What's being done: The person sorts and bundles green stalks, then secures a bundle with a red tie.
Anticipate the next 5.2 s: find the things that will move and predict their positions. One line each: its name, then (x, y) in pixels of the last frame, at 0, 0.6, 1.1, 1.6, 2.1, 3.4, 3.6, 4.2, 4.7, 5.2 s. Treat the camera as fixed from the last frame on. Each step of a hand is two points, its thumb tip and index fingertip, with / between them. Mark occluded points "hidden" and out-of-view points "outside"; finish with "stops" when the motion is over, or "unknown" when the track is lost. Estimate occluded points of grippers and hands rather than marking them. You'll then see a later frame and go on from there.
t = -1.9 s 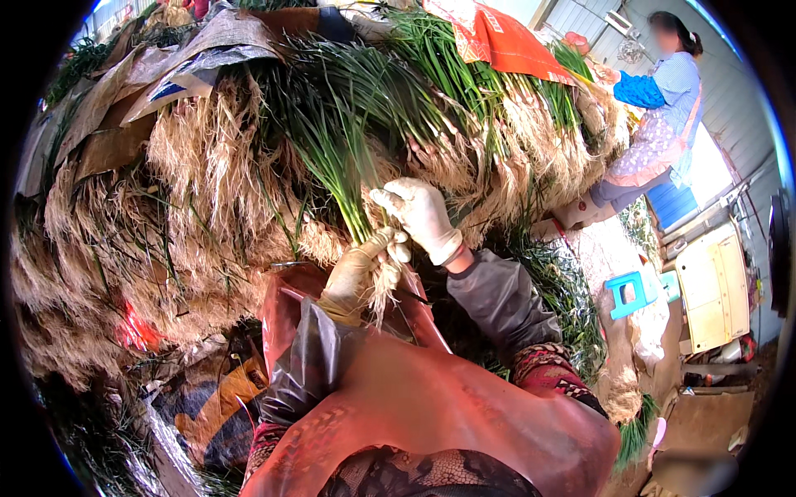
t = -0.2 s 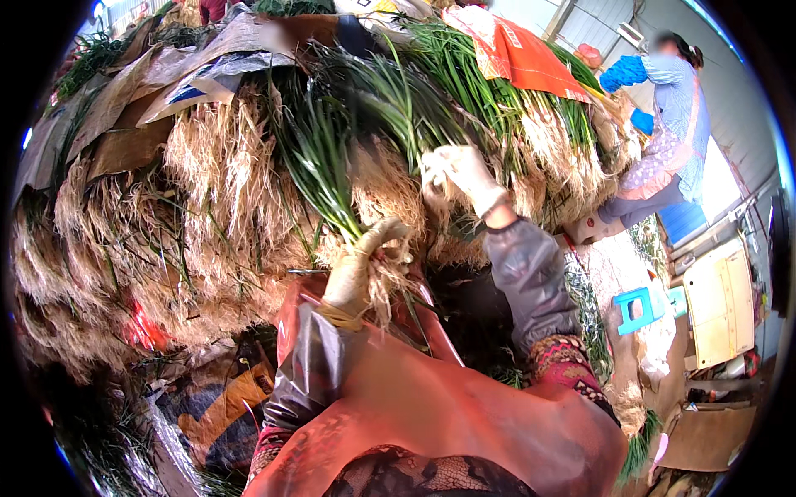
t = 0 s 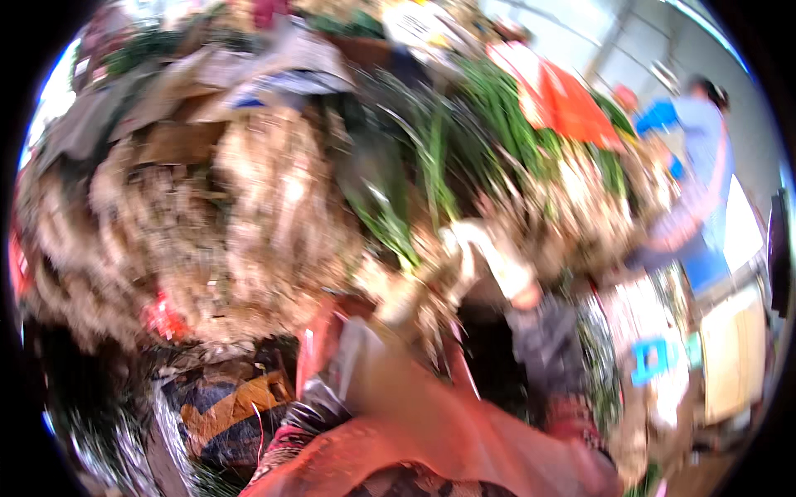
small bunch of green stalks: (393, 236) (399, 230) (399, 231) (399, 237) (392, 243) (400, 217) (397, 235) (403, 248) (394, 241) (399, 256)
single green stalk: (438, 186) (443, 209) (436, 215) (431, 221) (432, 215) hidden hidden hidden hidden hidden
single green stalk: hidden hidden hidden hidden hidden hidden (464, 203) (460, 235) hidden hidden
left hand: (439, 262)/(448, 266) (440, 267)/(451, 269) (442, 268)/(449, 269) (440, 277)/(446, 279) (424, 283)/(436, 280) (426, 240)/(443, 237) (434, 273)/(441, 270) (439, 291)/(445, 288) (426, 269)/(436, 256) (425, 283)/(436, 278)
right hand: (473, 236)/(458, 228) (457, 244)/(448, 254) (446, 255)/(444, 249) (445, 258)/(452, 252) (477, 241)/(465, 229) (475, 209)/(488, 210) (472, 243)/(458, 243) (491, 199)/(485, 208) (471, 193)/(479, 195) (428, 236)/(430, 238)

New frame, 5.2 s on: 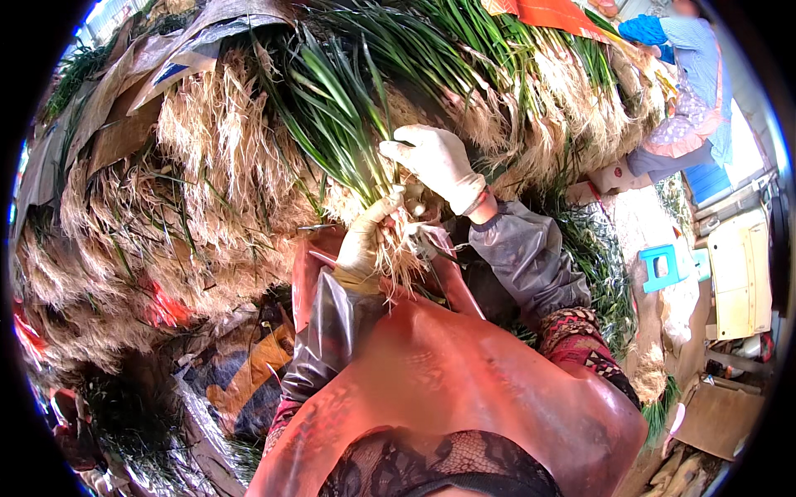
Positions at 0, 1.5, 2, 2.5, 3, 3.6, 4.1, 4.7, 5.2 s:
small bunch of green stalks: (361, 174) (384, 161) (369, 163) (353, 154) (386, 139) (382, 143) (373, 136) (357, 149) (365, 149)
single green stalk: hidden (417, 119) (406, 126) (387, 112) (425, 114) (430, 119) (422, 96) hidden hidden
single green stalk: hidden hidden hidden hidden hidden hidden hidden (434, 98) (452, 103)
left hand: (394, 198)/(407, 191) (422, 188)/(435, 181) (393, 193)/(409, 185) (389, 192)/(408, 181) (427, 167)/(438, 163) (412, 180)/(431, 169) (393, 175)/(419, 171) (397, 176)/(410, 171) (404, 171)/(423, 168)
right hand: (390, 147)/(394, 149) (427, 153)/(415, 160) (417, 146)/(403, 150) (488, 232)/(498, 236) (454, 158)/(464, 160) (445, 138)/(427, 142) (472, 141)/(467, 153) (440, 144)/(451, 138) (462, 134)/(454, 142)

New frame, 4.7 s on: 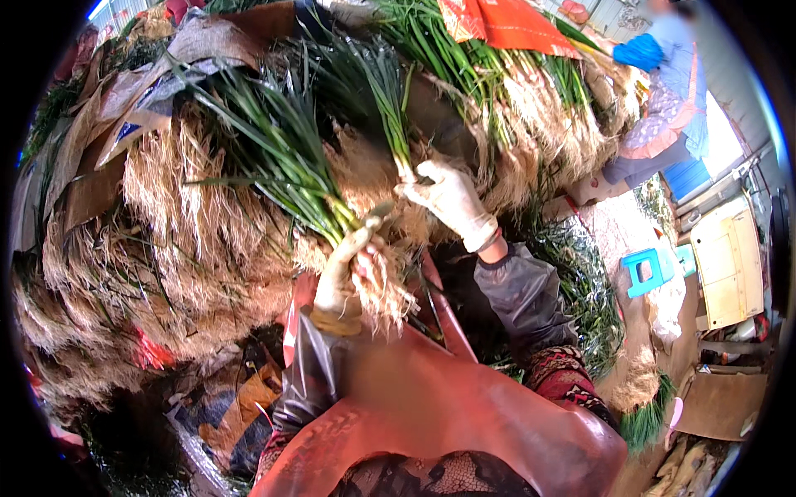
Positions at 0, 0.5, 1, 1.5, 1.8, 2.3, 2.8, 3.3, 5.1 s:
small bunch of green stalks: (317, 205) (326, 206) (359, 212) (364, 218) (362, 222) (361, 234) (344, 236) (335, 246) (349, 226)
single green stalk: (398, 137) (415, 145) (408, 172) (420, 185) (425, 188) (421, 203) (390, 187) (405, 174) hidden
left hand: (360, 232)/(374, 223) (366, 228)/(387, 220) (408, 238)/(421, 236) (399, 247)/(414, 251) (402, 247)/(415, 244) (378, 267)/(394, 262) (365, 268)/(378, 261) (362, 281)/(379, 266) (373, 249)/(390, 242)
right hand: (407, 186)/(418, 178) (427, 179)/(419, 186) (419, 202)/(426, 198) (429, 211)/(418, 219) (424, 225)/(425, 223) (452, 225)/(448, 217) (397, 207)/(401, 208) (390, 206)/(382, 210) (405, 200)/(398, 207)

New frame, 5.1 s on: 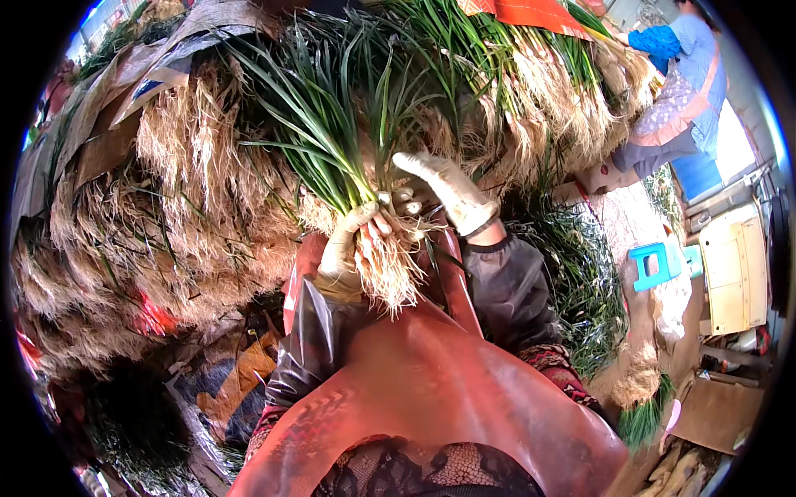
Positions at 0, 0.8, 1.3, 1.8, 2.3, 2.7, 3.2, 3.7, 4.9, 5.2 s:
small bunch of green stalks: (348, 180) (351, 181) (354, 178) (353, 170) (337, 172) (339, 169) (341, 168) (337, 170) (339, 175) outside
single green stalk: hidden (434, 119) (407, 117) (403, 122) (399, 150) (399, 147) (406, 147) (405, 147) (410, 150) (463, 124)
left hand: (371, 203)/(389, 198) (384, 218)/(408, 216) (400, 213)/(410, 212) (391, 209)/(404, 209) (372, 210)/(393, 209) (374, 212)/(392, 205) (383, 213)/(401, 208) (380, 218)/(398, 212) (377, 211)/(387, 206) outside/(382, 1)
right hand: (406, 157)/(398, 165) (403, 146)/(408, 162) (402, 152)/(419, 161) (393, 159)/(405, 161) (472, 206)/(481, 202) (419, 230)/(415, 221) (403, 268)/(401, 264) (406, 269)/(399, 264) (422, 247)/(420, 244) (456, 199)/(443, 192)

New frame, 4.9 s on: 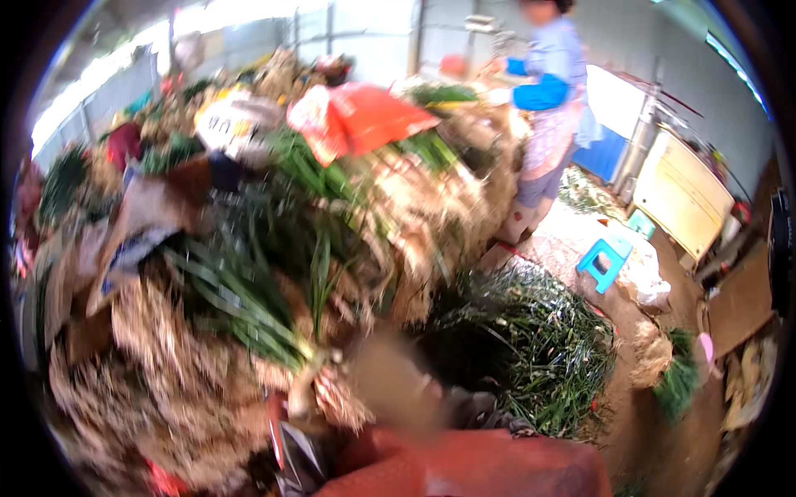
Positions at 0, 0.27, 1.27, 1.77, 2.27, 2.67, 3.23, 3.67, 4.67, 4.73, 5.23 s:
small bunch of green stalks: (276, 338) (217, 191) (236, 258) (232, 253) (222, 289) (232, 293) hidden hidden hidden hidden hidden
single green stalk: (317, 304) (351, 266) hidden hidden hidden hidden hidden hidden hidden hidden hidden
left hand: (309, 360)/(318, 352) (213, 219)/(243, 217) (255, 251)/(267, 257) (249, 256)/(253, 261) (235, 309)/(233, 313) (216, 323)/(209, 332) (348, 95)/(339, 92) (428, 95)/(424, 93) (478, 102)/(479, 107) (477, 102)/(479, 106) (472, 106)/(474, 111)
right hand: (367, 372)/(364, 370) (368, 328)/(357, 325) (334, 394)/(331, 389) (377, 405)/(373, 405) (453, 332)/(459, 345) (493, 241)/(496, 254) (484, 73)/(486, 73) (484, 96)/(488, 106) (475, 105)/(472, 105) (476, 108)/(474, 109) (484, 95)/(481, 98)

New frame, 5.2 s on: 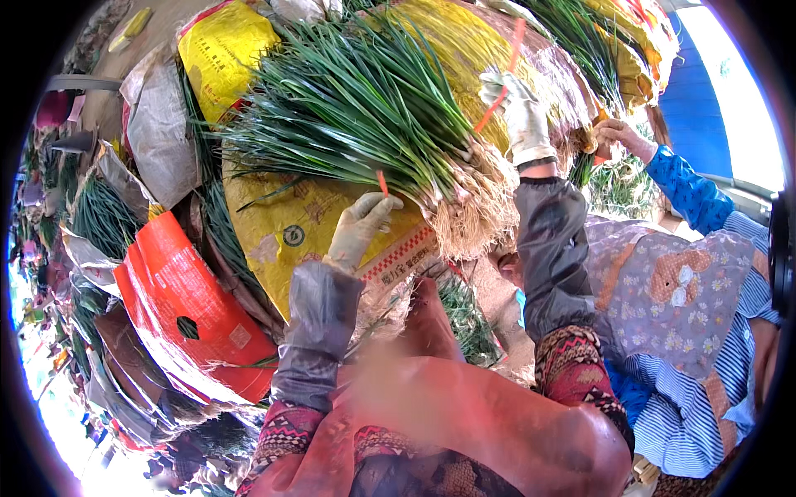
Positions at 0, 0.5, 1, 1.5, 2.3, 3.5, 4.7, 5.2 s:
large bundle of green stalks: (386, 134) (354, 132) (365, 132) (360, 136) (362, 136) (387, 125) (401, 130) (393, 131)
red tie: (483, 124) (437, 164) (372, 169) (392, 165) (414, 187) (460, 169) (475, 170) (471, 178)
left hand: (384, 204)/(393, 205) (398, 171)/(407, 177) (411, 179)/(419, 173) (412, 175)/(405, 188) (409, 183)/(405, 189) (460, 180)/(459, 183) (467, 175)/(463, 180) (464, 177)/(466, 178)
right hand: (499, 79)/(484, 79) (420, 187)/(415, 180) (407, 170)/(412, 147) (428, 173)/(428, 176) (424, 187)/(426, 183) (473, 157)/(467, 153) (486, 164)/(480, 156) (478, 173)/(471, 145)

